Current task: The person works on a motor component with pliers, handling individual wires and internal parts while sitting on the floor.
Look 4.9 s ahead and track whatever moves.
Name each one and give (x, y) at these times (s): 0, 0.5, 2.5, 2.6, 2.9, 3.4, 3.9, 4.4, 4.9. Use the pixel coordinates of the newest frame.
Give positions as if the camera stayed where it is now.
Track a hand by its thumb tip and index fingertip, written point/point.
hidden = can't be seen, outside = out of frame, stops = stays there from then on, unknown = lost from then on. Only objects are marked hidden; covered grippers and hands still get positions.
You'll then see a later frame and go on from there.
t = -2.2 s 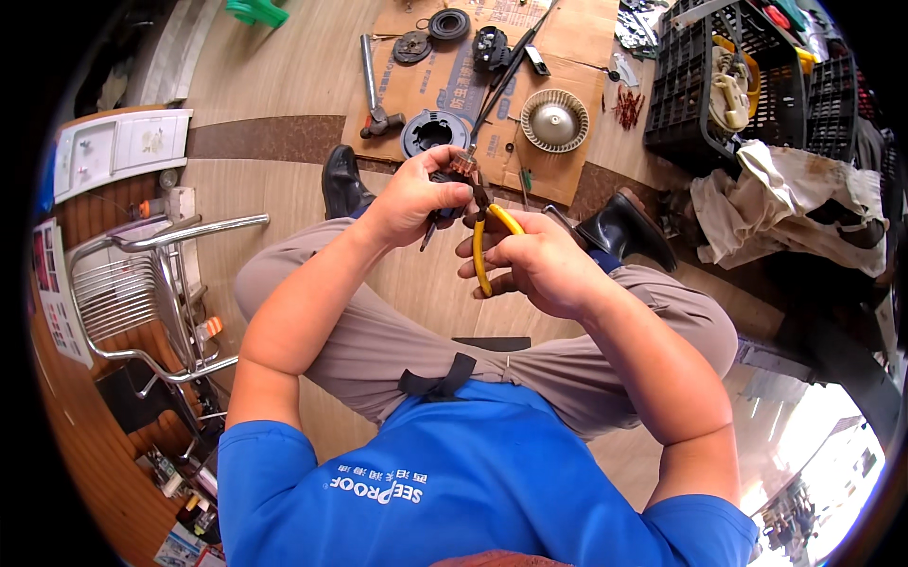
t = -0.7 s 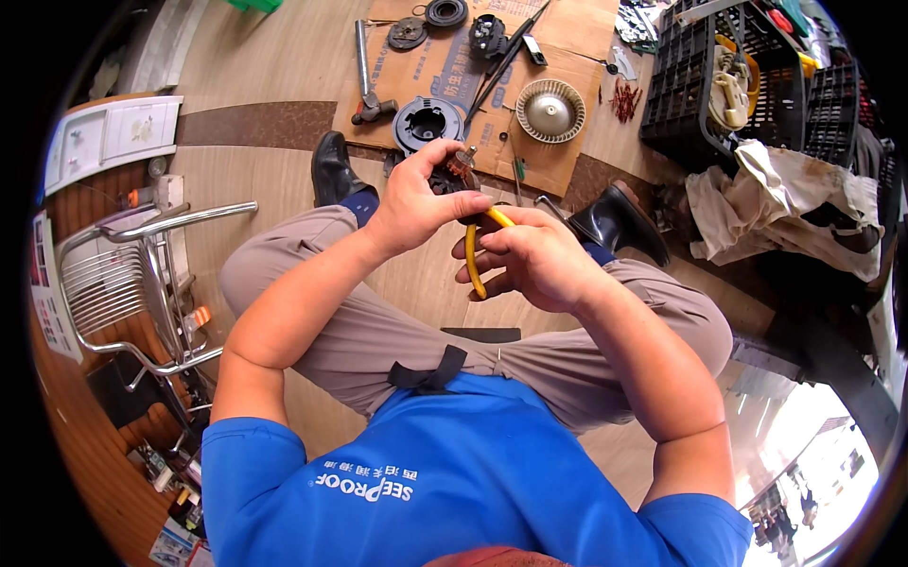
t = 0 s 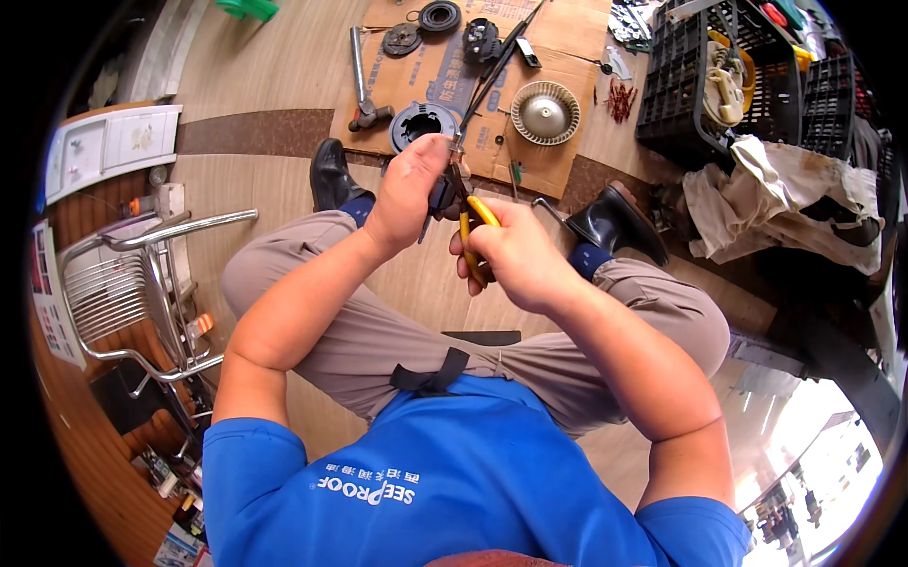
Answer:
yellow-handled cutting pliers: (470, 213) (477, 214) (487, 203) (487, 203) (517, 180) (504, 188) (496, 180) (493, 182) (484, 181)
left hand: (450, 155)/(460, 148) (424, 134)/(462, 157) (407, 116)/(458, 152) (408, 116)/(458, 155) (400, 119)/(454, 153) (441, 155)/(458, 160) (466, 195)/(451, 165) (465, 197)/(449, 170) (465, 196)/(448, 173)
right hand: (467, 240)/(452, 230) (484, 236)/(462, 228) (482, 227)/(464, 217) (482, 229)/(466, 220) (507, 217)/(509, 180) (525, 213)/(519, 163) (514, 193)/(511, 149) (514, 194)/(512, 145) (498, 193)/(503, 151)

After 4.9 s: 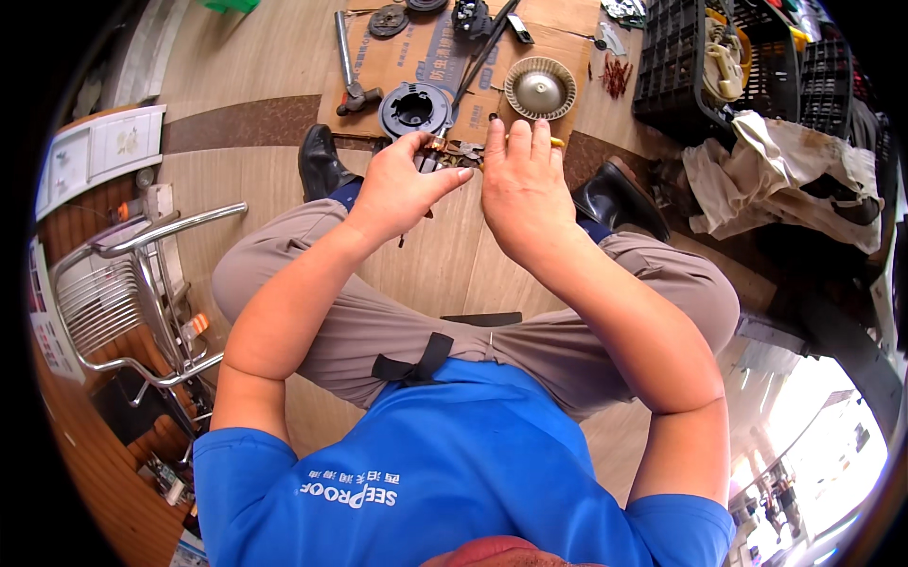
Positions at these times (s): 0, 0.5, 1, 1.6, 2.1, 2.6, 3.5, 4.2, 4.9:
motor armature with copper commutator: (427, 163) (428, 175) (421, 153) (425, 143) (425, 147) (426, 150) (421, 149) (415, 145) (414, 146)
yellow-handled cutting pliers: (482, 156) (475, 171) (493, 146) (477, 150) (473, 147) (469, 147) (459, 151) (458, 145) (455, 142)
left hand: (464, 172)/(444, 149) (455, 188)/(440, 161) (440, 148)/(444, 128) (445, 139)/(435, 109) (449, 143)/(432, 110) (458, 146)/(429, 109) (454, 150)/(426, 123) (435, 136)/(424, 114) (447, 140)/(422, 119)
right hand: (498, 168)/(501, 125) (498, 184)/(499, 157) (508, 169)/(499, 138) (500, 179)/(504, 132) (497, 175)/(502, 125) (493, 172)/(500, 141) (477, 174)/(482, 169) (474, 176)/(483, 156) (473, 167)/(486, 149)

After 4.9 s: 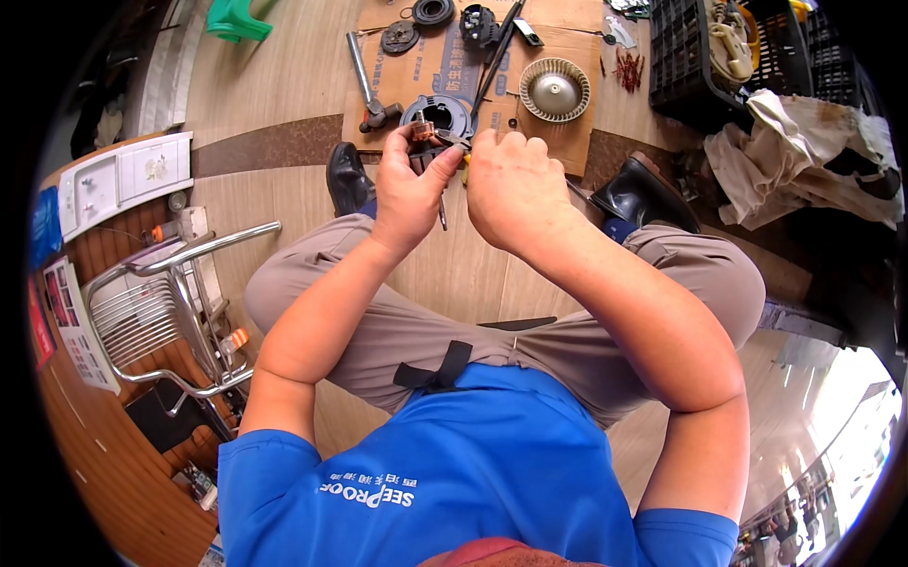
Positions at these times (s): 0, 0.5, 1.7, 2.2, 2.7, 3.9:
left hand: (457, 149)/(432, 130) (451, 142)/(437, 127) (458, 152)/(427, 115) (460, 148)/(421, 113) (455, 149)/(431, 119) (390, 118)/(443, 116)
right hand: (486, 173)/(498, 154) (472, 179)/(478, 184) (483, 179)/(496, 160) (468, 183)/(480, 177) (476, 180)/(483, 196) (493, 168)/(508, 142)

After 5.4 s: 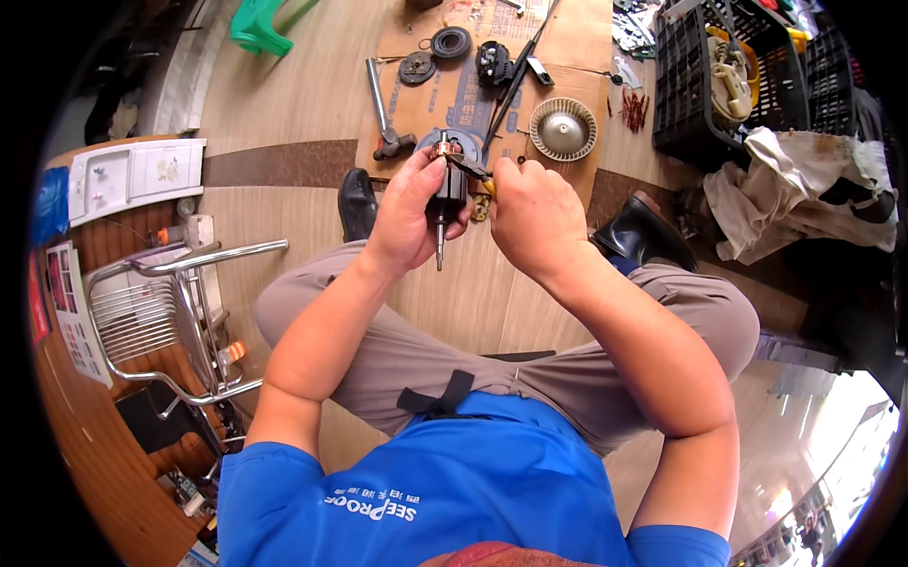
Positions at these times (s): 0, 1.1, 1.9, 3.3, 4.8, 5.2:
yellow-handled cutting pliers: (488, 181) (494, 182) (485, 187) (483, 181) (495, 181) (507, 133)
left hand: (433, 156)/(462, 149) (420, 154)/(460, 148) (470, 181)/(447, 149) (456, 178)/(453, 151) (458, 167)/(458, 156) (395, 143)/(452, 152)
right hand: (504, 194)/(509, 185) (499, 203)/(513, 162) (487, 208)/(505, 192) (512, 212)/(503, 148) (510, 208)/(503, 155) (499, 157)/(480, 147)

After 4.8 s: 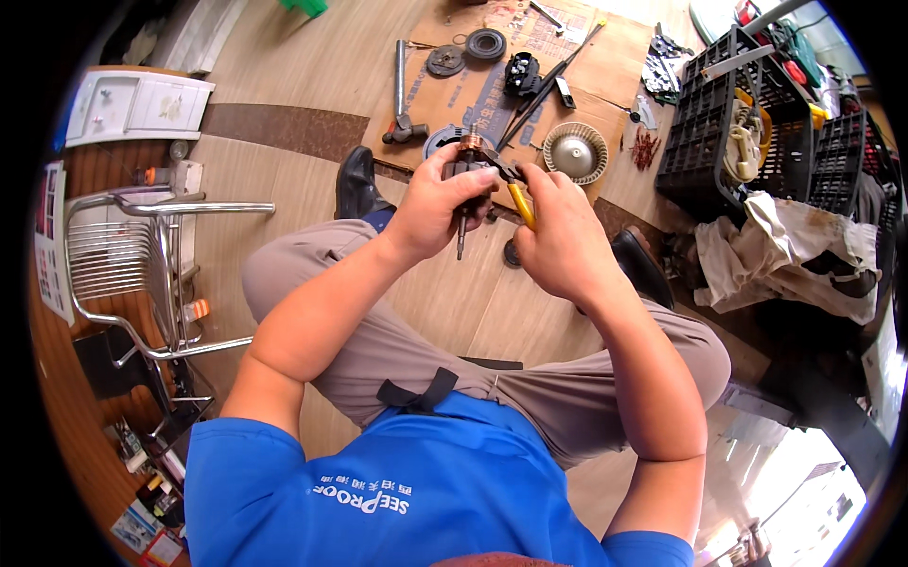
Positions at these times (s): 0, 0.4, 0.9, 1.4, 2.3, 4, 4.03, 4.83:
motor armature with copper commutator: (470, 177) (458, 177) (478, 220) (474, 228) (476, 224) (468, 192) stops
yellow-handled cutting pliers: (518, 193) (550, 152) (561, 146) (561, 165) (599, 149) (588, 161) (588, 161) (581, 163)
left hand: (488, 172)/(487, 160) (432, 133)/(484, 155) (499, 206)/(515, 192) (498, 221)/(500, 222) (485, 163)/(516, 187) (441, 126)/(496, 159) stops
right hand: (527, 221)/(530, 170) (540, 173)/(520, 158) (547, 178)/(529, 131) (566, 155)/(522, 159) (609, 127)/(575, 133) (591, 134)/(565, 163) (590, 136)/(563, 161) (577, 143)/(552, 164)

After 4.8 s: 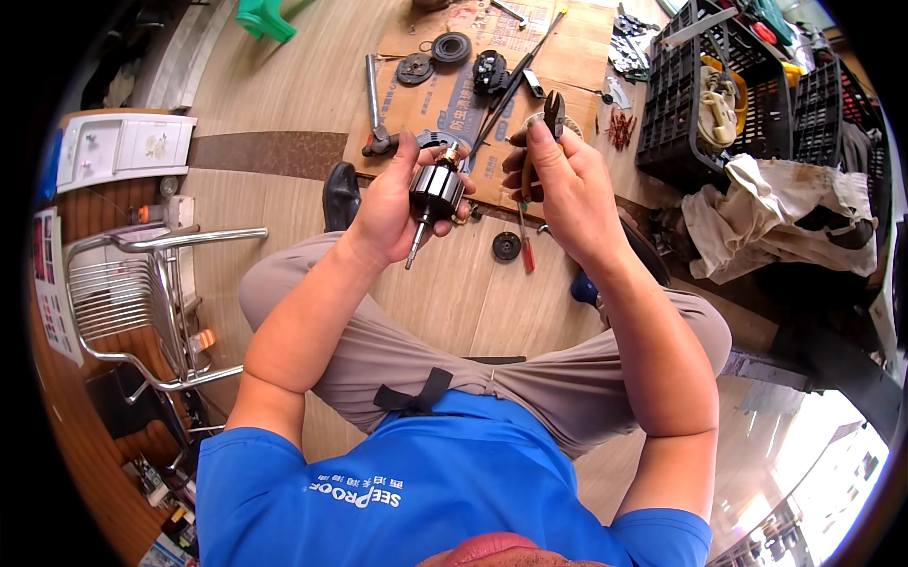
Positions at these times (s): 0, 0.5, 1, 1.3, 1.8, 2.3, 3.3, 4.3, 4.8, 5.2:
motor armature with copper commutator: (436, 190) (438, 199) (441, 207) (442, 208) (424, 193) (378, 165) (404, 173) (407, 178) (419, 191) (419, 188)
yellow-handled cutting pliers: (539, 145) (536, 147) (533, 148) (535, 149) (559, 141) (564, 159) (549, 135) (548, 134) (551, 142) (557, 159)
left hand: (402, 128)/(464, 153) (400, 130)/(466, 152) (399, 140)/(465, 167) (405, 144)/(469, 171) (370, 120)/(444, 135) (333, 102)/(381, 97) (364, 121)/(422, 140) (367, 122)/(433, 136) (416, 174)/(433, 130) (422, 197)/(429, 139)
right hand: (531, 125)/(513, 150) (531, 124)/(515, 157) (526, 128)/(514, 158) (528, 130)/(515, 158) (557, 114)/(534, 142) (550, 142)/(553, 167) (562, 93)/(515, 122) (553, 109)/(513, 130) (550, 115)/(517, 135) (540, 127)/(526, 145)

